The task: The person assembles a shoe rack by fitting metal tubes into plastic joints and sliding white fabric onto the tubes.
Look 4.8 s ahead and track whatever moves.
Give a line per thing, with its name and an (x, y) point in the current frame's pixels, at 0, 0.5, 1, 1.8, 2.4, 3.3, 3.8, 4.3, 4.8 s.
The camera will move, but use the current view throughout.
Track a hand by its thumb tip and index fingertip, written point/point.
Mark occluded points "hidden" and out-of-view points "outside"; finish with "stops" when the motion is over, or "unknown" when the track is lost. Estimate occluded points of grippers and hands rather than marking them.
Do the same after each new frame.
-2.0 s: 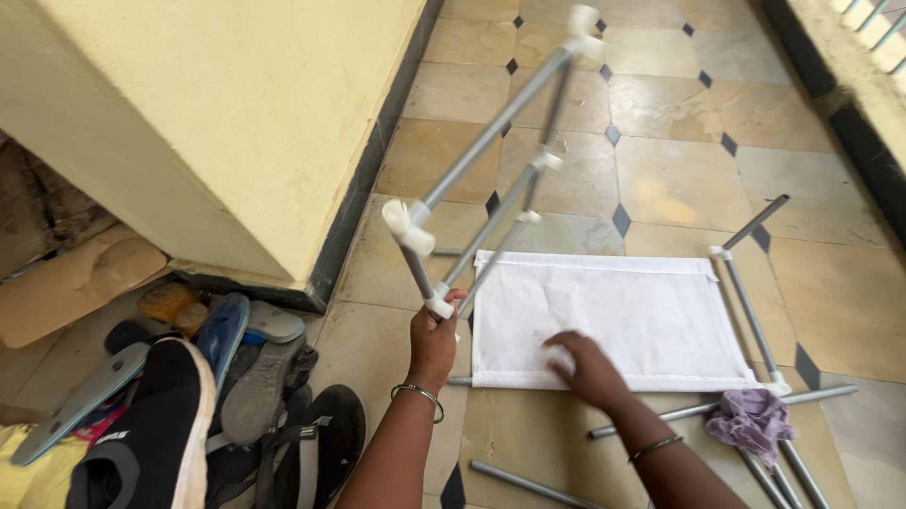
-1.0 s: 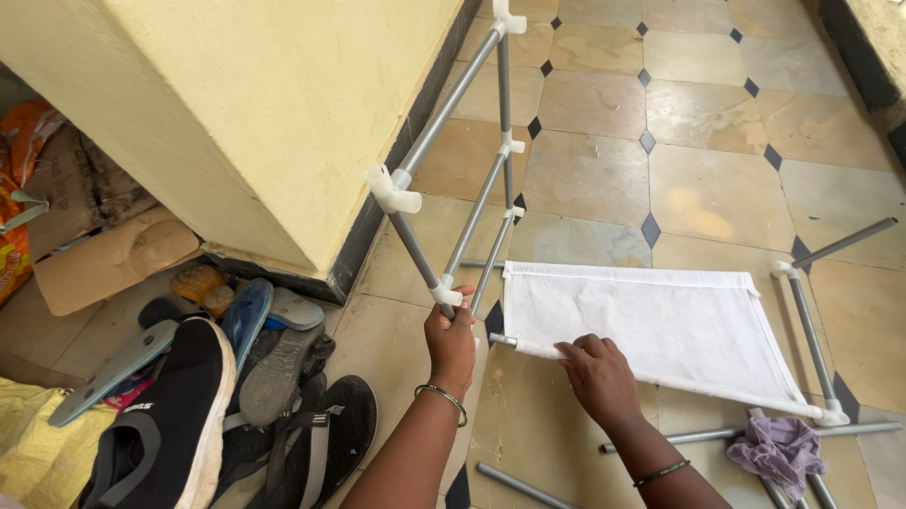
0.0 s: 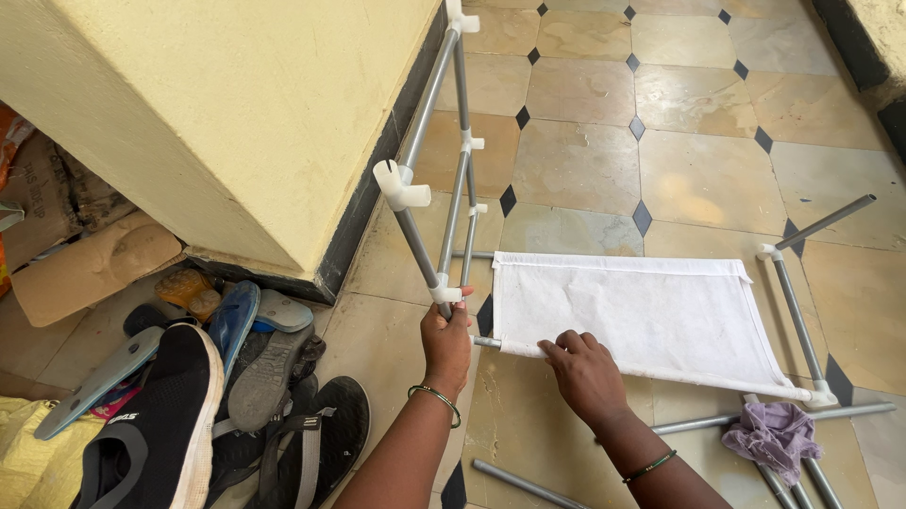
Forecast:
tall grey tube side frame with white joints: (454, 215) (471, 222) (459, 222) (473, 199) (475, 192) (475, 218) (438, 235) (443, 243) (431, 315)
white fabric shelf on tubes: (631, 317) (629, 315) (632, 315) (628, 324) (625, 334) (620, 344) (610, 344) (606, 350) (617, 347)
short grey tube end frame with white joints: (796, 320) (793, 309) (797, 306) (809, 317) (806, 329) (808, 340) (768, 340) (769, 351) (778, 320)
left hand: (462, 301)/(474, 292) (465, 306)/(476, 300) (459, 315)/(467, 304) (467, 307)/(481, 316) (467, 303)/(473, 314) (461, 342)/(464, 320) (432, 350)/(426, 318) (436, 359)/(434, 329) (426, 302)/(425, 299)
right hand: (549, 360)/(543, 345) (544, 366)/(536, 352) (539, 367)/(535, 353) (539, 353)/(538, 340) (538, 353)/(535, 341) (519, 371)/(521, 366) (526, 383)/(526, 369) (517, 393)/(517, 381) (553, 359)/(542, 338)

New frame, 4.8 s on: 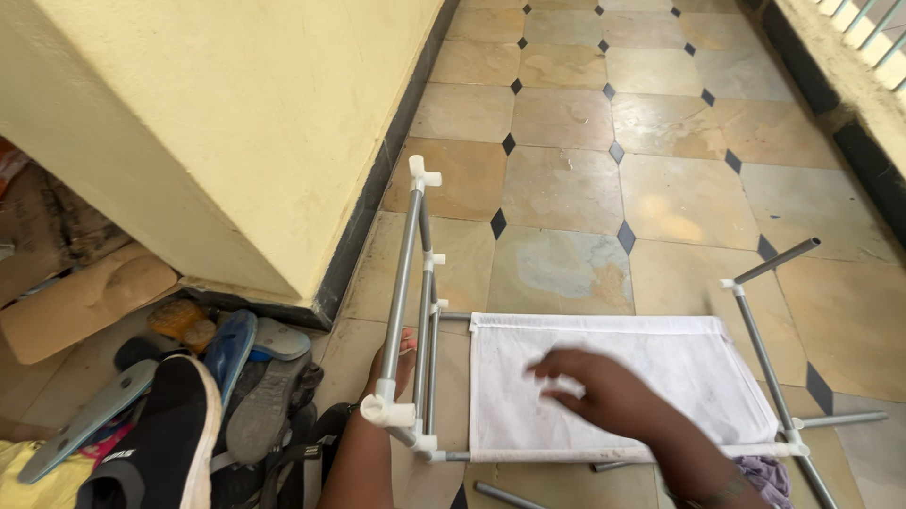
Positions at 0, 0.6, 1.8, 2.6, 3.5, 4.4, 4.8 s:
tall grey tube side frame with white joints: (423, 346) (428, 344) (418, 360) (415, 362) (414, 365) (413, 368) (415, 382)
white fabric shelf on tubes: (612, 385) (614, 380) (635, 392) stops
short grey tube end frame with white joints: (763, 361) (763, 361) (763, 361) (763, 361) (763, 361) (763, 361) (796, 367)
left hand: (418, 334)/(417, 330) (450, 319)/(436, 291) (436, 332)/(428, 301) (442, 329)/(430, 285) (440, 327)/(429, 282) (440, 327)/(429, 282) (451, 298)/(437, 287)
right hand: (548, 398)/(536, 376) (544, 338)/(539, 307) (579, 328)/(574, 320) (573, 320)/(569, 313) (574, 318)/(569, 309) (574, 317)/(570, 308) (566, 318)/(548, 290)

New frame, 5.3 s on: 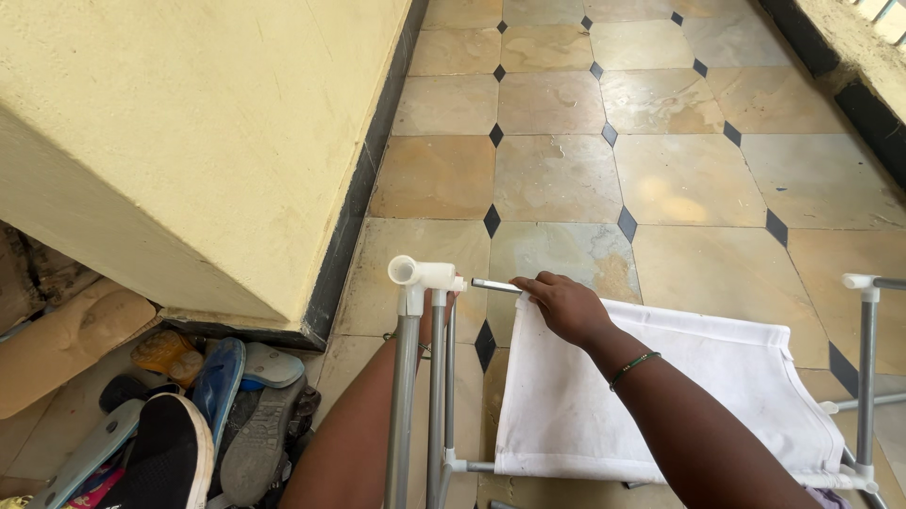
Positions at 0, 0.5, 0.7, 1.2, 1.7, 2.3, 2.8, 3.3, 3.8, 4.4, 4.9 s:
tall grey tube side frame with white joints: (435, 396) (444, 404) (444, 402) (442, 404) (449, 406) (457, 400) (486, 400) (438, 371) (439, 321) (482, 287) (405, 242)
white fabric shelf on tubes: (658, 390) (671, 388) (677, 384) (681, 378) (682, 374) (688, 373) (665, 377) (605, 362) (599, 355) (640, 324) (569, 296)
short grey tube end frame with white joints: (866, 375) (881, 375) (876, 352) (876, 352) (876, 352) (876, 352) (876, 352) (816, 312) (800, 310) (853, 285) (767, 283)
grey tube ladder frame: hidden hidden hidden hidden hidden hidden hidden (765, 411) (765, 411) (765, 411) (827, 408)
left hand: (459, 288)/(458, 278) (466, 292)/(470, 280) (461, 287)/(467, 277) (464, 291)/(469, 279) (468, 292)/(472, 278) (471, 296)/(474, 287) (487, 289)/(493, 283) (447, 288)/(441, 279) (417, 390)/(419, 386) (521, 390)/(515, 384) (467, 351)/(422, 319)
right hand: (532, 298)/(513, 280) (541, 296)/(519, 282) (538, 294)/(518, 280) (537, 290)/(515, 277) (524, 286)/(511, 272) (534, 287)/(532, 286) (517, 290)/(511, 286) (545, 275)/(538, 262) (717, 310)/(713, 296) (779, 375)/(777, 357) (679, 394)/(657, 380)

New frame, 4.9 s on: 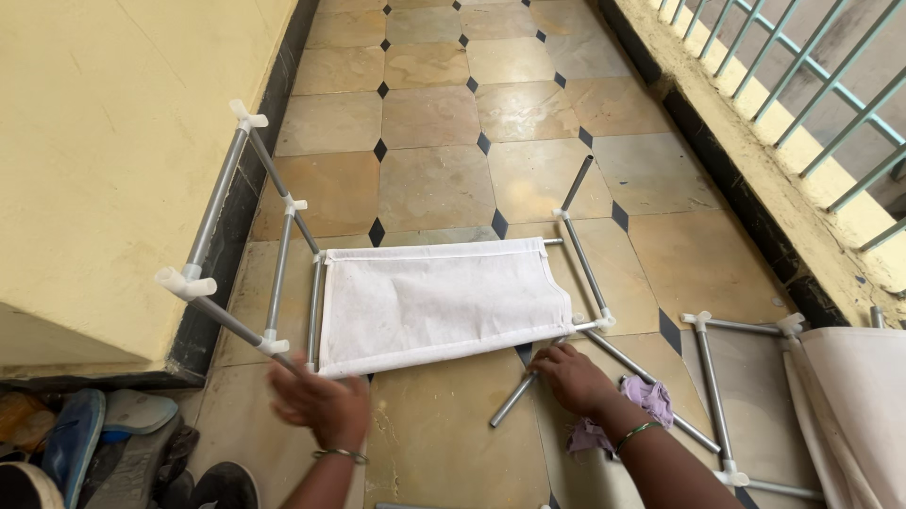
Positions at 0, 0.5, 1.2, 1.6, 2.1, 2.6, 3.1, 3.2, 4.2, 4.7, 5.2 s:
tall grey tube side frame with white joints: (280, 273) (323, 284) (246, 302) (224, 327) (219, 311) (243, 295) stops
white fabric shelf on tubes: (442, 303) (477, 307) (423, 329) (414, 351) (400, 373) (396, 378) (400, 367) (400, 367) (406, 362) (400, 371) (400, 374)
short grey tube end frame with white joints: (585, 266) (617, 262) (574, 292) (568, 319) (571, 375) (576, 386) (582, 378) (582, 378) (587, 362) (585, 379) (584, 383)
grey tube ladder frame: (623, 365) (646, 335) (676, 341) (676, 352) stops
left hand: (351, 372)/(295, 348) (436, 374)/(441, 356) (363, 399)/(380, 374) (394, 414)/(389, 372) (522, 337)/(521, 319) (537, 329)/(542, 328) (537, 298)/(546, 296) (540, 297)/(550, 292) (546, 290)/(555, 284) (545, 299)/(556, 296) (544, 303)/(556, 300)
right hand: (551, 375)/(532, 366) (596, 385)/(586, 381) (604, 373)/(604, 374) (578, 342)/(581, 330) (568, 326)/(573, 316) (569, 323)/(558, 314) (574, 308)/(564, 314) (574, 308)/(564, 314) (575, 297)/(589, 276) (579, 295)/(572, 289) (576, 299)/(566, 294)

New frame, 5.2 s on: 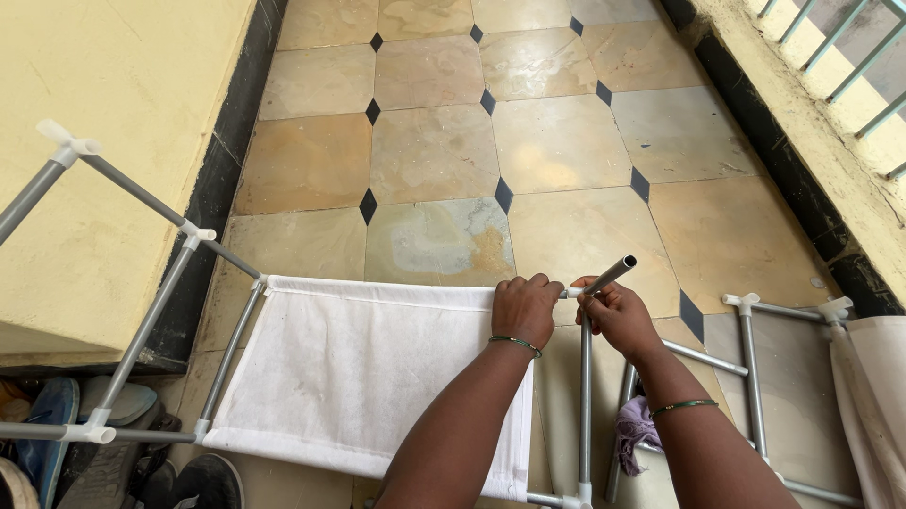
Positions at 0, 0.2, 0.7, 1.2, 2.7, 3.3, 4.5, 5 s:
tall grey tube side frame with white joints: (144, 329) (144, 329) (144, 329) (144, 329) (144, 329) (144, 329) (144, 329) (123, 325)
white fabric shelf on tubes: (379, 379) (379, 377) (374, 377) (367, 376) (367, 380) (362, 379) (368, 365) (379, 363)
short grey tube end frame with white joints: (586, 393) (586, 393) (576, 395) (569, 400) (570, 411) (565, 405) (567, 360) (569, 369)
left hand: (544, 300)/(558, 295) (542, 300)/(557, 296) (537, 300)/(548, 301) (534, 302)/(550, 296) (552, 313)/(551, 312) (540, 315)/(527, 314) (518, 297)/(505, 281) (529, 344)/(518, 322)
right hand: (581, 295)/(571, 289) (582, 297)/(571, 289) (572, 300)/(563, 294) (565, 304)/(559, 302) (562, 310)/(567, 294) (570, 313)/(562, 296) (567, 307)/(556, 302) (565, 325)/(558, 322)

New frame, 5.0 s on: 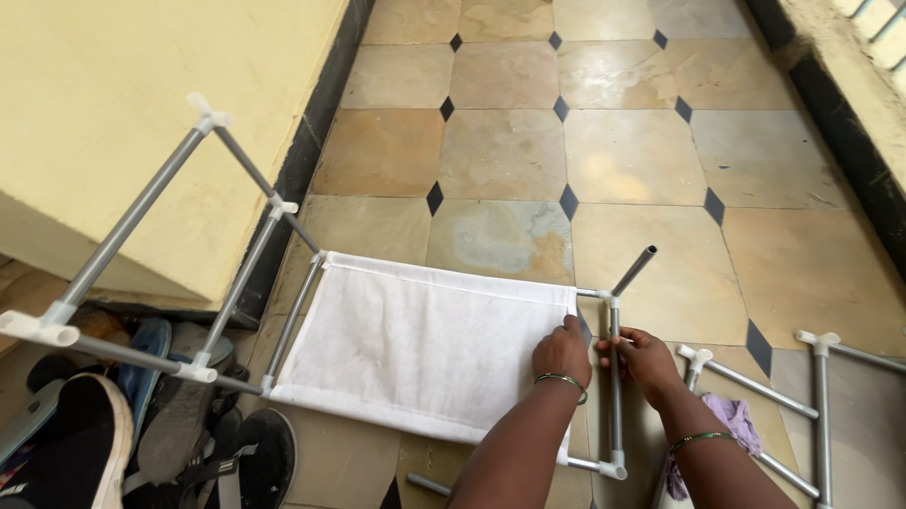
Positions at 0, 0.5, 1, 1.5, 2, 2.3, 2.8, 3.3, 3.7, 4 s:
tall grey tube side frame with white joints: (238, 286) (255, 296) (269, 290) (279, 280) (277, 286) (292, 290) (302, 287) (289, 319) (287, 333) (286, 337)
white fabric shelf on tubes: (432, 349) (451, 351) (445, 344) (453, 333) (461, 342) (460, 347) (455, 338) (457, 346) stops
short grey tube end frame with white joints: (616, 379) (634, 370) (625, 362) (633, 345) (624, 349) (637, 351) (637, 351) (631, 328) (629, 329) (621, 330)
left hand: (577, 349)/(568, 327) (541, 343)/(541, 320) (313, 342)/(276, 320) (315, 345)/(312, 324) (336, 354)/(330, 328) (269, 428)/(263, 434) (349, 339)/(344, 326) (345, 322)/(333, 301) (338, 327)/(330, 297) (332, 327)/(325, 300)
right hand: (616, 336)/(607, 332) (621, 332)/(627, 319) (606, 339)/(637, 311) (627, 341)/(632, 322) (603, 339)/(619, 303) (452, 392)/(442, 371) (408, 416)/(394, 395) (423, 437)/(404, 421) (426, 449)/(406, 434) (424, 450)/(405, 435)

